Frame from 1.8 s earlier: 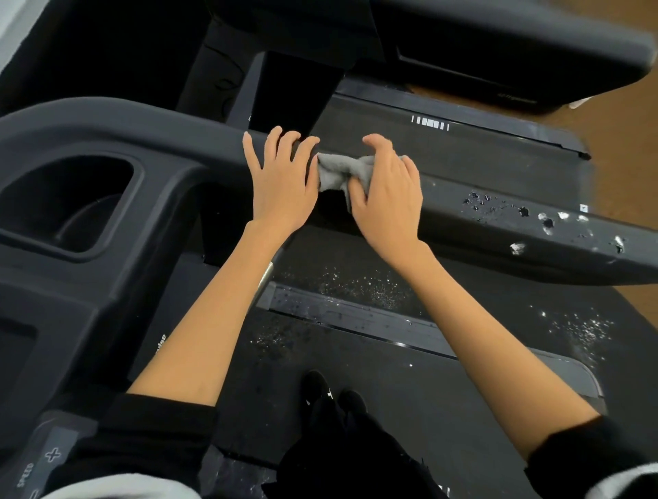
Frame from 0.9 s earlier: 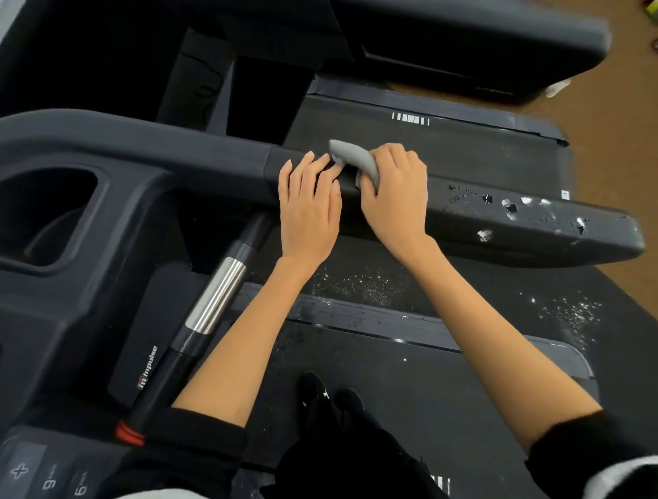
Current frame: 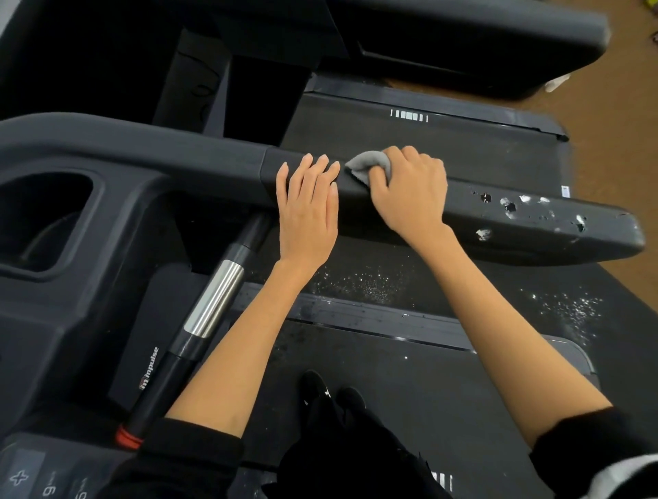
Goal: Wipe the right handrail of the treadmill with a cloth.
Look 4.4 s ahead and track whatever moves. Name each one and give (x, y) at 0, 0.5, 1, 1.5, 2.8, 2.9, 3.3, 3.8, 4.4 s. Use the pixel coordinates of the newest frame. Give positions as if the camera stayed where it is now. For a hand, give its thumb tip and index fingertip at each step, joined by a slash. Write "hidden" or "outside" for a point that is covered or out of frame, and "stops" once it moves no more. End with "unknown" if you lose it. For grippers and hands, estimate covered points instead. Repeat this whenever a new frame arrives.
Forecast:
gray cleaning cloth: (374, 167) (388, 200) (410, 209) (395, 210) (380, 205) (393, 195) (393, 191) (361, 191) (293, 174)
left hand: (328, 184)/(331, 164) (327, 165)/(337, 148) (333, 171)/(337, 153) (329, 171)/(334, 153) (367, 107)/(367, 83) (390, 98)/(385, 73) (428, 180)/(400, 149) (365, 173)/(367, 151) (280, 149)/(269, 155)
right hand: (384, 162)/(389, 171) (392, 225)/(365, 190) (423, 229)/(382, 195) (414, 229)/(371, 206) (362, 168)/(360, 124) (403, 154)/(392, 115) (445, 140)/(441, 120) (429, 151)/(429, 130) (396, 164)/(395, 169)

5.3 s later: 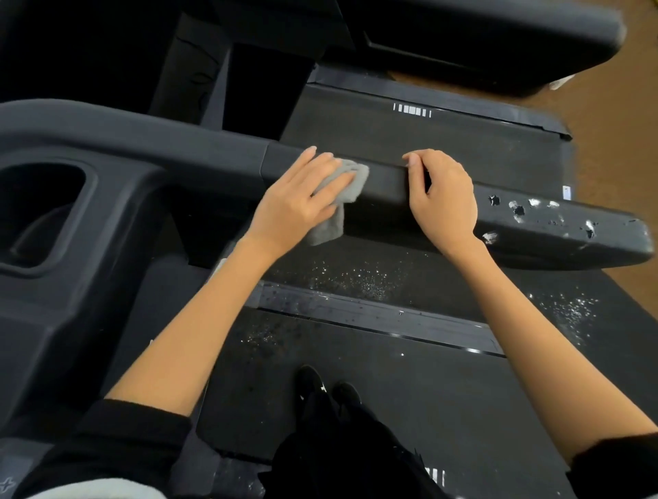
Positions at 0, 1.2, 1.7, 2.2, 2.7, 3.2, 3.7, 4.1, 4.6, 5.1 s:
gray cleaning cloth: (334, 199) (368, 225) (345, 170) (371, 193) (398, 184) (419, 201) (507, 230) (519, 220) (470, 207) (497, 212)
left hand: (334, 185)/(341, 164) (369, 230)/(394, 208) (334, 139)/(335, 130) (445, 170)/(442, 174) (374, 122)/(376, 109) (388, 142)/(384, 128) (424, 163)/(417, 160) (421, 164)/(408, 170) stops
right hand: (419, 156)/(410, 163) (425, 152)/(413, 159) (425, 152)/(412, 158) (461, 137)/(450, 120) (377, 185)/(419, 160) (413, 212)/(412, 176) (519, 247)/(509, 220) (520, 215)/(542, 193) (462, 223)/(458, 192) (489, 213)/(497, 184)

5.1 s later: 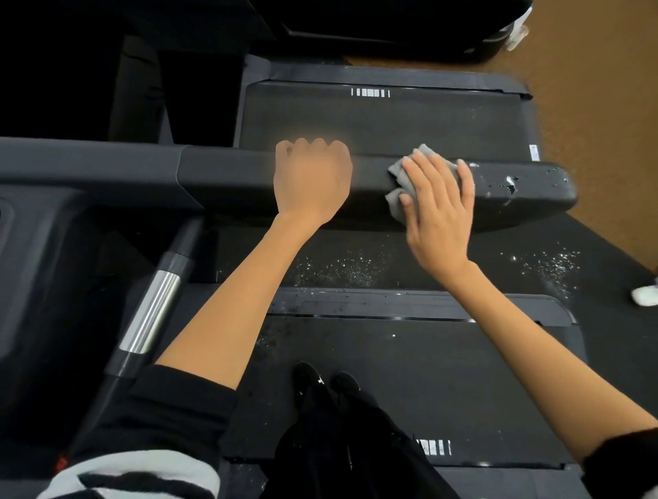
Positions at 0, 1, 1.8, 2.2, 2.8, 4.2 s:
gray cleaning cloth: (417, 183) (402, 189) (411, 182) (363, 163) (385, 181) (428, 184)
left hand: (338, 147)/(331, 157) (336, 151)/(332, 157) (333, 151)/(329, 155) (299, 145)/(298, 162) (290, 144)/(294, 155) (346, 154)/(339, 148)
right hand: (410, 185)/(413, 155) (403, 208)/(395, 179) (412, 175)/(410, 152) (361, 141)/(359, 145) (393, 174)/(384, 151) (443, 197)/(429, 168)

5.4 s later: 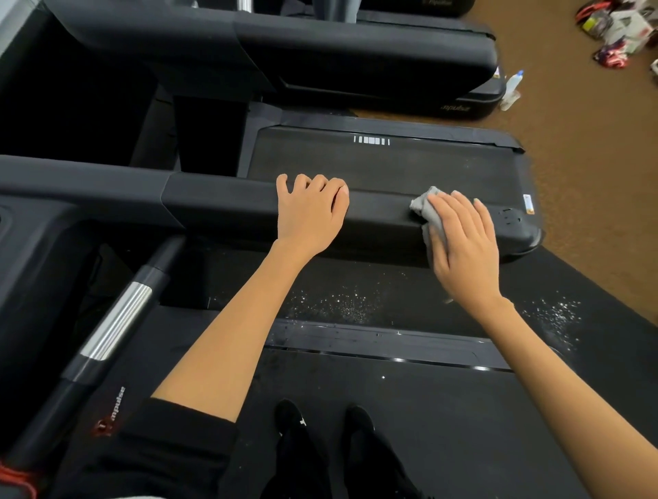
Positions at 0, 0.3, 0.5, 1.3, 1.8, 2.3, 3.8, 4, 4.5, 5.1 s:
gray cleaning cloth: (434, 218) (424, 211) (400, 210) (411, 214) (438, 216) (440, 232) (509, 214) (513, 224) (493, 235) (447, 221)
left hand: (338, 188)/(336, 188) (347, 187)/(343, 187) (348, 184)/(340, 192) (349, 186)/(341, 190) (360, 200)/(355, 185) (361, 200)/(356, 184) (392, 208)/(383, 188) (394, 207)/(385, 187) (375, 219)/(379, 199) (366, 216)/(371, 193)
right hand: (438, 223)/(435, 195) (421, 186)/(416, 184) (395, 190)/(384, 181) (402, 196)/(396, 190) (449, 208)/(435, 191) (474, 248)/(435, 222) (511, 198)/(500, 188) (481, 204)/(461, 190) (510, 231)/(496, 201) (417, 221)/(409, 188)

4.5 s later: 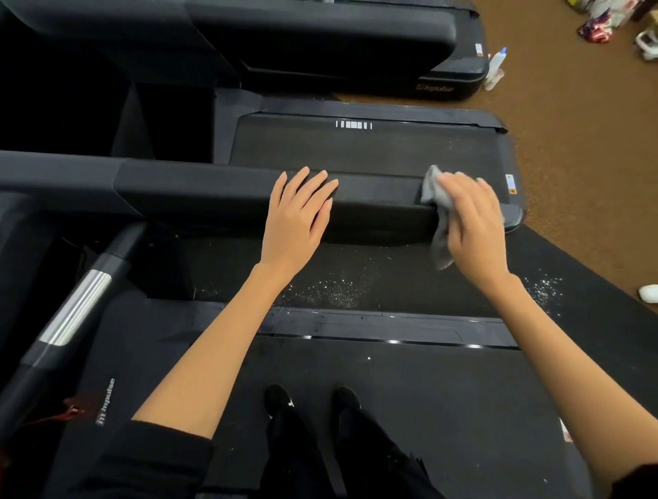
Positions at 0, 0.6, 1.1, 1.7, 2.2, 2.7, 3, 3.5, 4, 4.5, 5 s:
gray cleaning cloth: (442, 211) (397, 198) (428, 202) (352, 194) (255, 186) (341, 196) (333, 190) (251, 183) (213, 185) (147, 180) outside
left hand: (326, 199)/(331, 179) (317, 196)/(322, 173) (310, 198)/(311, 173) (260, 185)/(261, 162) (205, 192)/(196, 166) (193, 189)/(192, 164) (179, 184)/(179, 161) (180, 165)/(189, 154) (175, 162)/(177, 157) (116, 172)/(94, 152) outside
right hand: (458, 206)/(443, 177) (369, 199)/(359, 167) (425, 214)/(416, 178) (326, 188)/(323, 159) (213, 193)/(215, 167) (346, 202)/(315, 178) (309, 180)/(300, 157) (225, 179)/(224, 142) (194, 166)/(203, 131) (129, 154)/(138, 153) outside

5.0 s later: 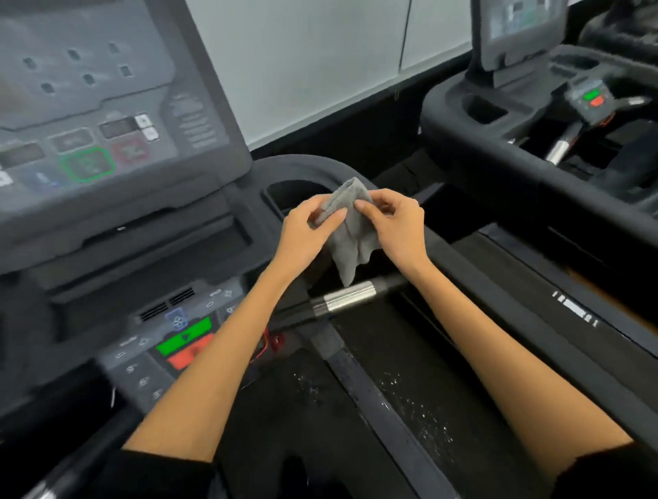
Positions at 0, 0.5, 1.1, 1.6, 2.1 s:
gray cleaning cloth: (351, 226) (131, 286) outside outside (48, 496)
left hand: (345, 210)/(344, 199) (105, 262)/(107, 272) outside outside outside
right hand: (360, 202)/(355, 200) (125, 245)/(128, 246) outside (9, 460)/(19, 458) (72, 445)/(49, 425)

